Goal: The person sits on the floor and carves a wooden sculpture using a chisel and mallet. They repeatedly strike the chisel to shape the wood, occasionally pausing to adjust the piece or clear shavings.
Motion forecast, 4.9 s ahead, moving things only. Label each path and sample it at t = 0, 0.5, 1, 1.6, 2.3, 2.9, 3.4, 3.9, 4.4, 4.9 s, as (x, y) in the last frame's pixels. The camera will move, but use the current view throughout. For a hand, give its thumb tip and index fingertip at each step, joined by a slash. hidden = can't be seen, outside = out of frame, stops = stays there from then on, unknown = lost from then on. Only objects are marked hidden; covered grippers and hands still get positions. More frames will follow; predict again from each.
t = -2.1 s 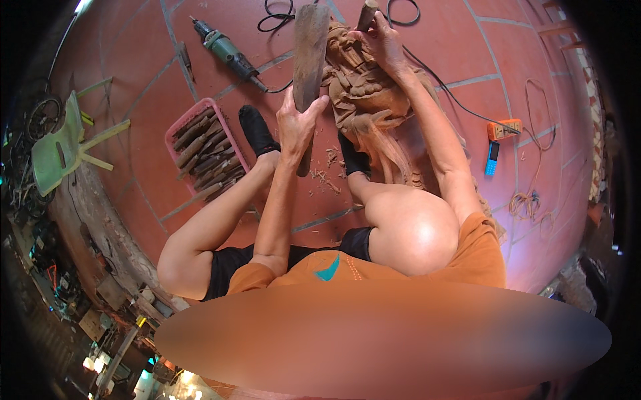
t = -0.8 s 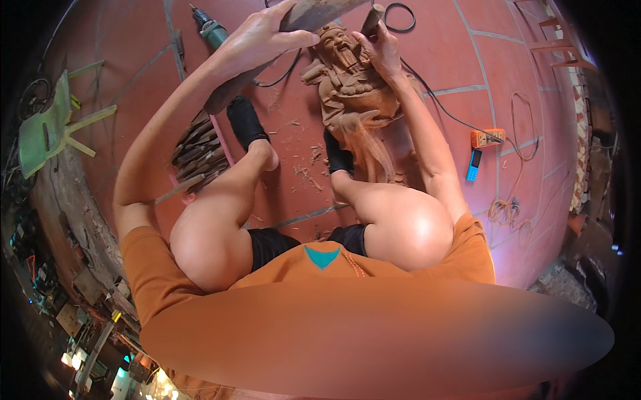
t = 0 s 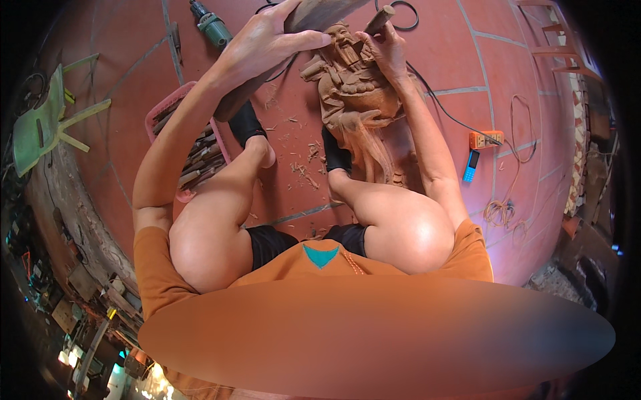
long flat wooden mallet: (280, 42) (308, 28) (311, 29) (314, 27) (308, 29) (311, 34) (290, 37) (287, 41) (286, 44) (284, 50)
wooden-handled chisel: (373, 28) (370, 30) (375, 32) (372, 35) (374, 31) (370, 33) (367, 28) (357, 30) (355, 35) (353, 38)
left hand: (325, 37)/(311, 14) (335, 38)/(316, 14) (340, 42)/(322, 16) (336, 42)/(322, 14) (335, 40)/(317, 13) (337, 47)/(318, 23) (315, 46)/(300, 22) (309, 51)/(295, 28) (309, 53)/(298, 26) (301, 61)/(287, 39)
right hand: (358, 33)/(370, 26) (354, 33)/(369, 28) (358, 34)/(370, 30) (356, 36)/(372, 32) (358, 34)/(371, 30) (354, 35)/(369, 29) (349, 34)/(363, 29) (338, 36)/(357, 26) (338, 41)/(350, 29) (337, 41)/(349, 29)

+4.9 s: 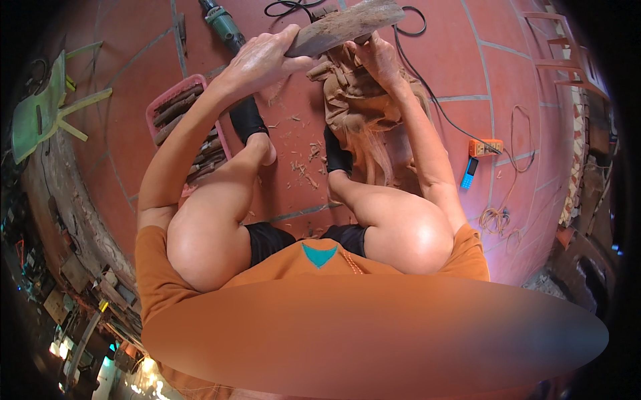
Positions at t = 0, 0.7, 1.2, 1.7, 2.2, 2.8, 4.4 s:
long flat wooden mallet: (293, 48) (293, 48) (292, 49) (297, 52) (273, 49) (299, 47) (246, 129)
wooden-handled chisel: (362, 40) (365, 41) (366, 41) (365, 44) (375, 38) (370, 41) (328, 34)
left hand: (310, 61)/(297, 37) (311, 63)/(298, 36) (312, 61)/(299, 33) (310, 65)/(299, 40) (296, 58)/(282, 34) (320, 61)/(306, 36) (262, 136)/(248, 132)
right hand: (345, 43)/(358, 32) (349, 45)/(362, 33) (351, 45)/(364, 33) (351, 46)/(363, 35) (360, 40)/(372, 35) (355, 43)/(367, 36) (325, 47)/(325, 31)

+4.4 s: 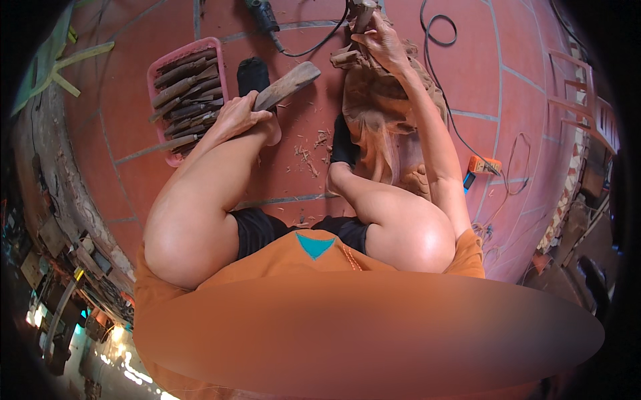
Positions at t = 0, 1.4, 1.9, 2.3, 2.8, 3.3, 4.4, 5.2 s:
long flat wooden mallet: (255, 104) (275, 47) (274, 52) (272, 54) (281, 60) (265, 57) (261, 58) (269, 61)
wooden-handled chisel: (362, 24) (354, 33) (356, 30) (348, 33) (347, 35) (342, 34) stops
left hand: (272, 115)/(257, 107) (305, 51)/(294, 32) (301, 58)/(289, 44) (305, 58)/(295, 35) (303, 66)/(290, 45) (298, 61)/(283, 44) (295, 61)/(280, 45) (296, 67)/(283, 45)
right hand: (355, 36)/(359, 20) (349, 42)/(351, 28) (352, 39)/(353, 26) (347, 42)/(345, 26) (347, 42)/(346, 29) (341, 42)/(338, 28) stops

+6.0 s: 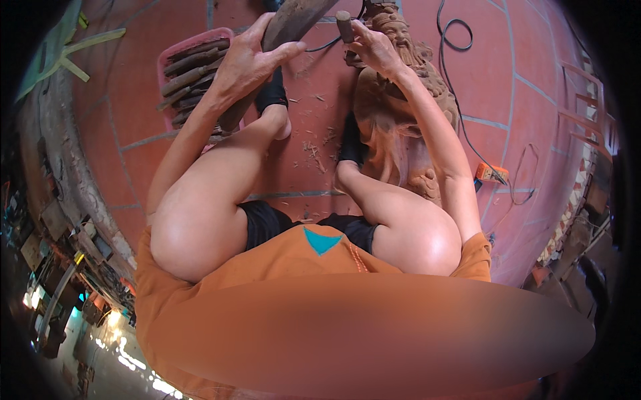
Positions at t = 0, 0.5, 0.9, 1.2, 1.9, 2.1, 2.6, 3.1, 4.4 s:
long flat wooden mallet: (268, 45) (283, 54) (286, 49) (282, 47) (290, 47) (287, 48) (289, 47) (289, 45) (295, 46)
wooden-handled chisel: (348, 35) (352, 36) (354, 35) (355, 33) (359, 32) (359, 30) (364, 30) stops
left hand: (302, 48)/(290, 29) (307, 67)/(293, 50) (311, 57)/(299, 30) (312, 55)/(298, 39) (320, 52)/(311, 35) (312, 55)/(302, 38) stops
right hand: (347, 44)/(346, 27) (352, 46)/(351, 27) (352, 43)/(353, 25) (354, 42)/(352, 27) (358, 37)/(355, 23) (360, 39)/(356, 26) (363, 39)/(360, 25) (364, 39)/(364, 24) (366, 34)/(366, 22)

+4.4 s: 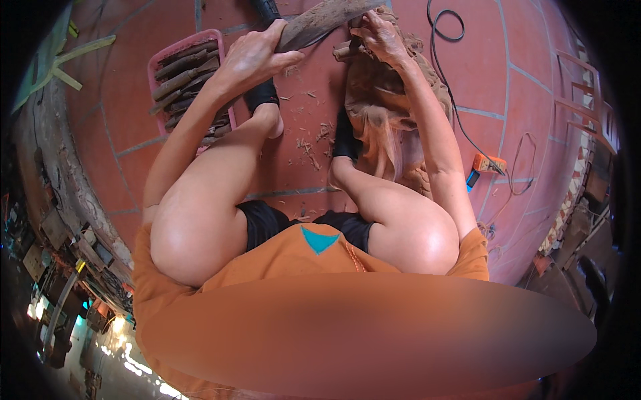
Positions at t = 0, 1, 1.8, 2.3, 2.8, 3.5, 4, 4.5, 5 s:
long flat wooden mallet: (281, 44) (271, 43) (277, 36) (275, 39) (278, 38) (280, 45) (274, 43) (266, 42) (270, 48)
wooden-handled chisel: (356, 25) (360, 21) (358, 21) (357, 21) (354, 21) (348, 26) (345, 24) stops
left hand: (301, 54)/(287, 33) (303, 49)/(284, 35) (312, 41)/(297, 23) (307, 45)/(292, 28) (311, 45)/(295, 28) (300, 56)/(285, 40) (298, 49)/(283, 32) (297, 48)/(277, 38) (293, 51)/(278, 34)
right hand: (355, 28)/(354, 16) (352, 25)/(358, 16) (350, 27)/(358, 19) (348, 28)/(351, 17) (347, 27)/(353, 19) (340, 33)/(345, 18) (339, 32)/(344, 19) (332, 35)/(339, 22) (334, 34)/(339, 20)

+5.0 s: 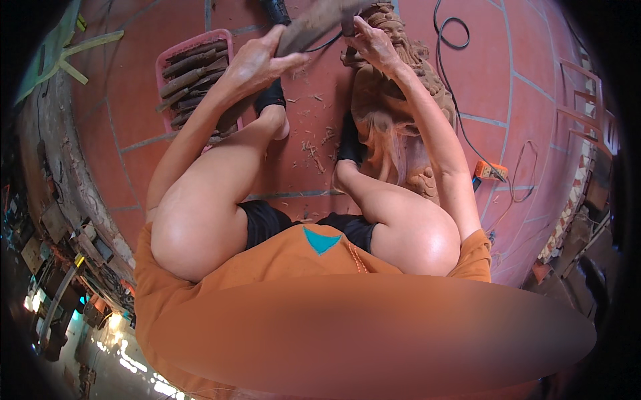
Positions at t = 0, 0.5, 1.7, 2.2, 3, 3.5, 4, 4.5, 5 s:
long flat wooden mallet: (280, 50) (270, 46) (270, 56) (277, 55) (289, 57) (289, 56) (283, 47) (289, 36) outside
wooden-handled chisel: (349, 30) (344, 32) (373, 33) (356, 42) (349, 44) (348, 44) (332, 35) (342, 35) (395, 45)
left hand: (303, 54)/(289, 36) (304, 49)/(285, 30) (295, 64)/(284, 50) (302, 67)/(287, 49) (301, 72)/(287, 47) (301, 72)/(282, 58) (286, 67)/(280, 52) (289, 62)/(290, 48) (311, 17)/outside
right hand: (342, 39)/(348, 25) (339, 43)/(344, 28) (361, 45)/(367, 30) (351, 56)/(350, 35) (345, 53)/(347, 35) (342, 54)/(351, 42) (333, 51)/(330, 26) (340, 55)/(342, 35) (372, 72)/(385, 47)

